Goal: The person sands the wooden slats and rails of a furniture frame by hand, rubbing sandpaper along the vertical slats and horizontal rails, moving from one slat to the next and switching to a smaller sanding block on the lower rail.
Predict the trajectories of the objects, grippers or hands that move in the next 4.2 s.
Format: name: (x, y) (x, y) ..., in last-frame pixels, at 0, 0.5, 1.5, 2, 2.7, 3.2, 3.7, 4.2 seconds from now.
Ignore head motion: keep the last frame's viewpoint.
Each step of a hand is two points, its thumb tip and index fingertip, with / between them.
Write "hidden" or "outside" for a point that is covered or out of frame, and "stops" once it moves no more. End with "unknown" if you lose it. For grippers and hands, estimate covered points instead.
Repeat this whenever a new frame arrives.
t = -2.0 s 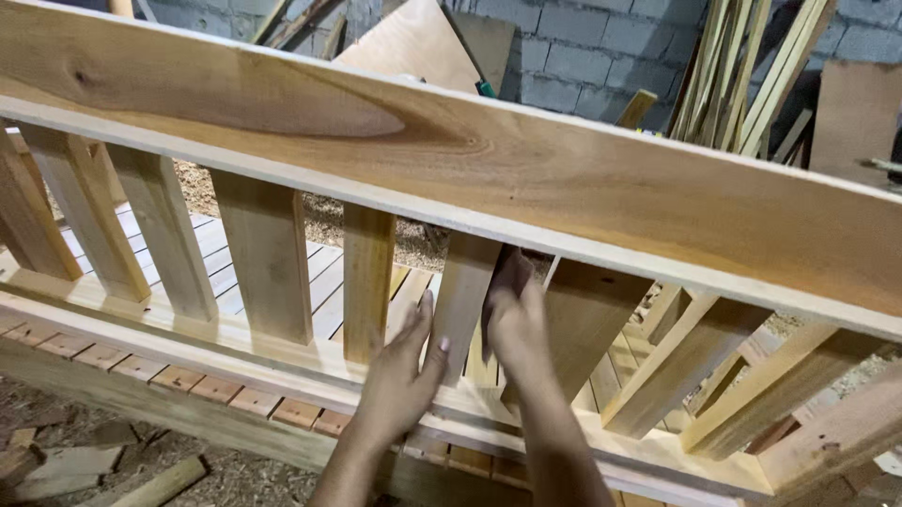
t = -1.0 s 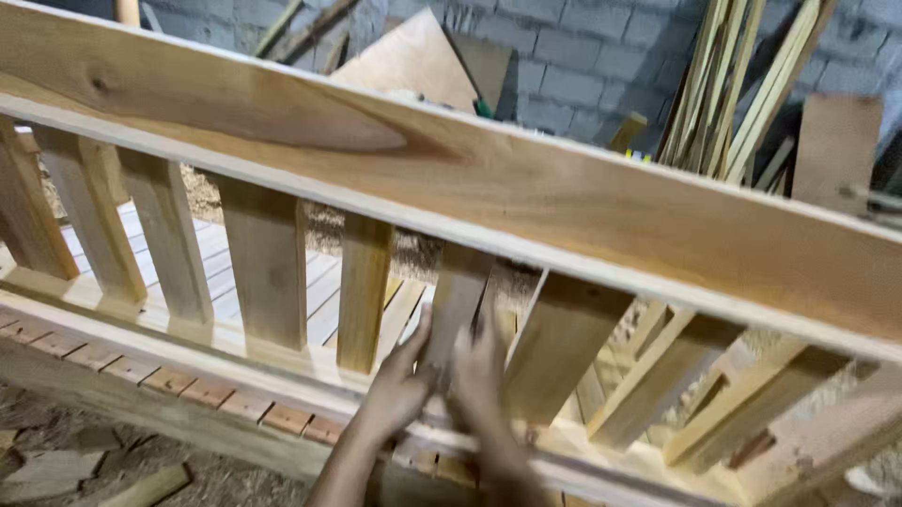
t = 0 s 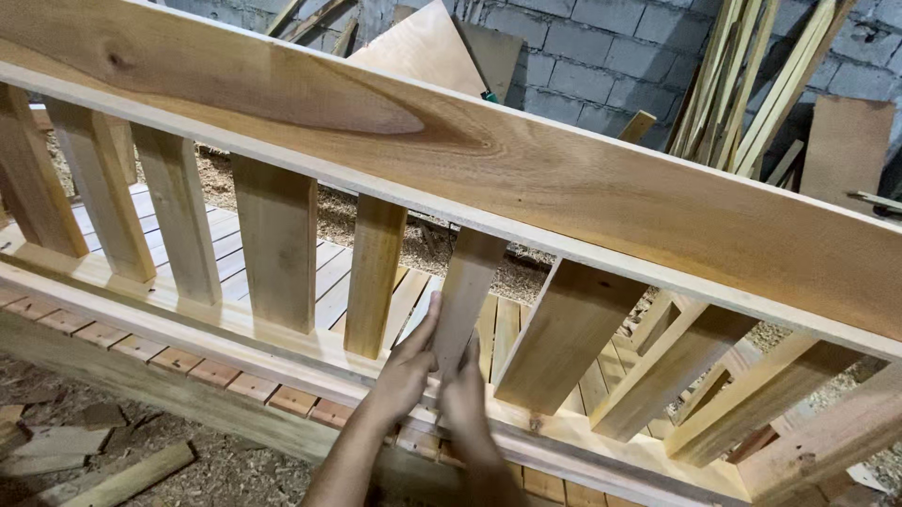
maroon sandpaper sheet with white printed back: (464, 366) (453, 381) (438, 255) (422, 300) (416, 268) (414, 270) (425, 274) (403, 317)
left hand: (430, 357)/(433, 296) (431, 355)/(428, 297) (446, 261)/(445, 238) (425, 314)/(424, 288) (423, 283)/(433, 294) (423, 287)/(429, 291) (436, 309)/(430, 275) (414, 317)/(425, 332)
right hand: (450, 331)/(472, 308) (456, 367)/(463, 323) (445, 323)/(473, 271) (465, 296)/(461, 277) (466, 299)/(455, 292) (463, 295)/(457, 285) (462, 299)/(451, 298) (461, 298)/(451, 297)

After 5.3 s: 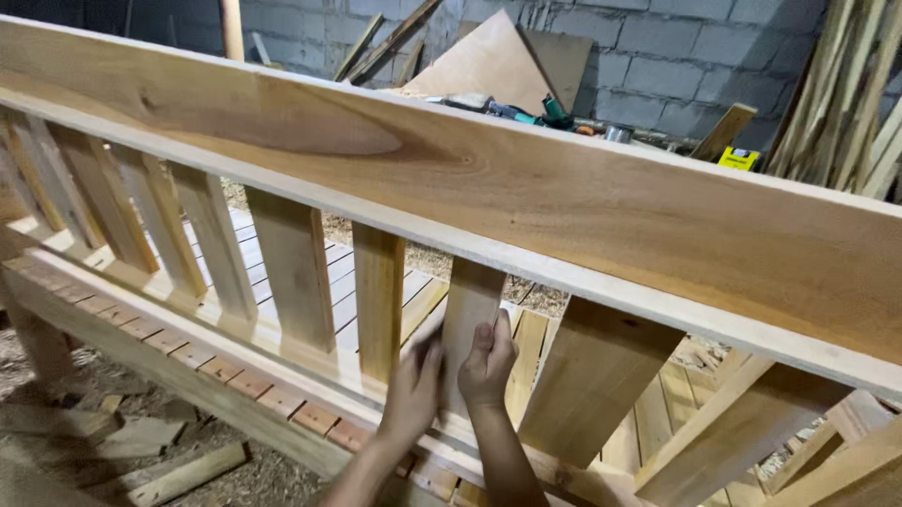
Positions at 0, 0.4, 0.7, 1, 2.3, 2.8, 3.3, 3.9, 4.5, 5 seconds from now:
maroon sandpaper sheet with white printed back: (426, 345) (434, 355) (430, 343) (435, 284) (579, 393) (550, 336) (613, 367) (576, 336) (562, 438) (542, 429)
left hand: (436, 344)/(450, 335) (440, 378)/(428, 338) (434, 374)/(431, 338) (454, 328)/(447, 278) (465, 364)/(419, 328) (473, 374)/(419, 293) (464, 375)/(458, 293) stops
right hand: (484, 323)/(486, 310) (478, 319)/(473, 302) (463, 316)/(463, 323) (479, 329)/(467, 302) (578, 422)/(574, 365) (550, 348)/(540, 313) (591, 367)/(569, 337) (574, 344)/(562, 320) (554, 439)/(534, 406) (533, 437)/(511, 400)

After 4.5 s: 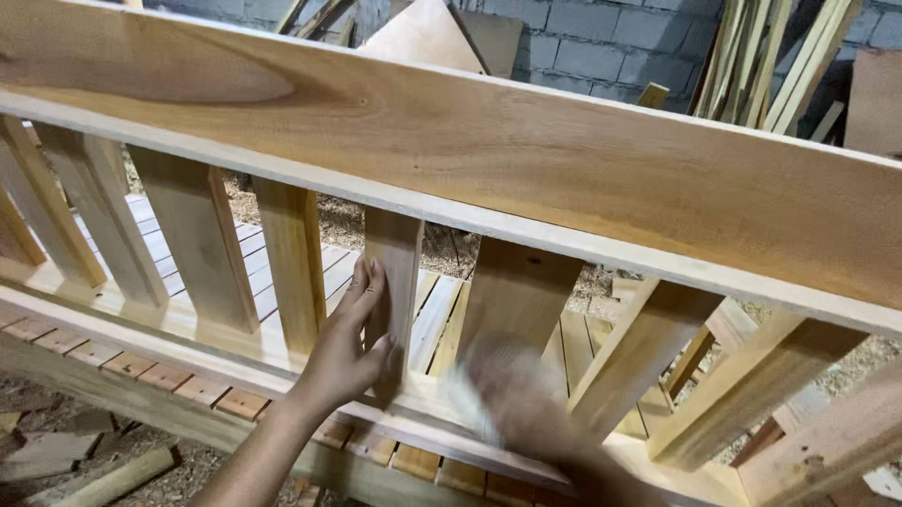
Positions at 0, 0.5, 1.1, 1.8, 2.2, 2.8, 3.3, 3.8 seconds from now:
maroon sandpaper sheet with white printed back: (496, 392) (476, 385) (528, 299) (511, 408) (498, 372) (502, 374) (499, 363) (548, 354)
left hand: (393, 338)/(379, 256) (393, 341)/(379, 259) (403, 342)/(381, 255) (393, 353)/(378, 257) (405, 346)/(428, 298) (483, 373)/(484, 356) (472, 368)/(474, 362) (484, 374)/(470, 386)
right hand: (489, 394)/(469, 365) (469, 394)/(445, 361) (524, 330)/(512, 304) (505, 414)/(487, 386) (499, 407)/(492, 388) (552, 360)/(530, 355) (514, 384)/(529, 345) (565, 394)/(583, 361)

